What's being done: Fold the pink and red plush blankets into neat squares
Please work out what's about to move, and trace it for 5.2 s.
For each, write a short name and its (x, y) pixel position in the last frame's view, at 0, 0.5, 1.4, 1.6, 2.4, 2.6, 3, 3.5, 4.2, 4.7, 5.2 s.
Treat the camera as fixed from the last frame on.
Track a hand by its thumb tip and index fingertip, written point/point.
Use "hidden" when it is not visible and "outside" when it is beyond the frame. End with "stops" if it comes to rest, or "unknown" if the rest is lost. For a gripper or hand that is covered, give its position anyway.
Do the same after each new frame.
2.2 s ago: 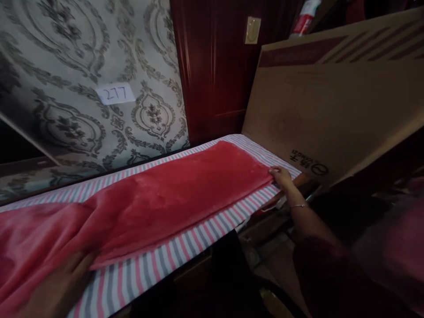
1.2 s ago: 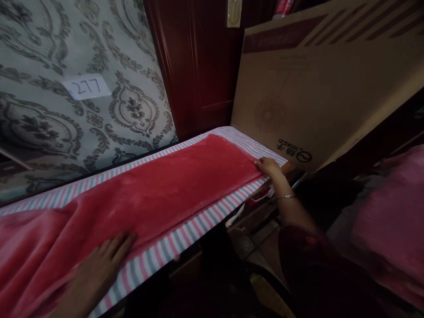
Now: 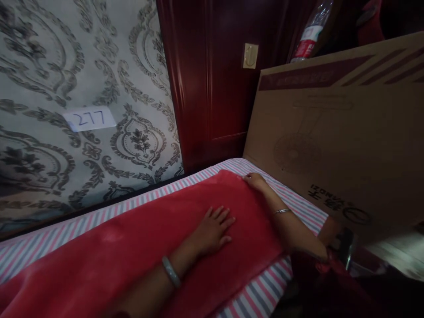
red plush blanket: (129, 261) (140, 245) (140, 246) (137, 244) (145, 247) (153, 237) (187, 248) (207, 230) (222, 231) (165, 258) (154, 271)
left hand: (231, 241)/(236, 221) (231, 242)/(237, 221) (232, 241)/(237, 221) (231, 241)/(237, 221) (231, 234)/(236, 218) (228, 219)/(233, 210) (218, 175)/(213, 178) (228, 158)/(228, 158) (237, 163)/(235, 165) unknown
right hand: (241, 177)/(242, 182) (231, 175)/(227, 169) (241, 175)/(241, 180) (242, 178)/(241, 179) (269, 199)/(271, 202) (288, 198)/(285, 210) (286, 214)/(287, 214) (300, 202)/(295, 195) (301, 198)/(299, 196) (304, 199)/(304, 197) (304, 199)/(302, 197)

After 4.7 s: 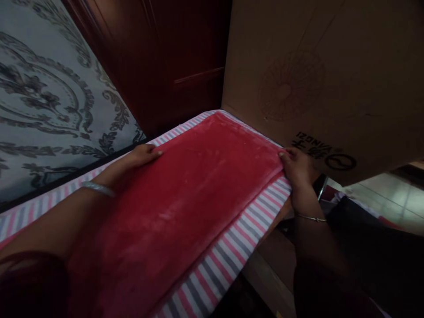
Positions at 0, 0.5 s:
red plush blanket: (132, 238) (115, 259)

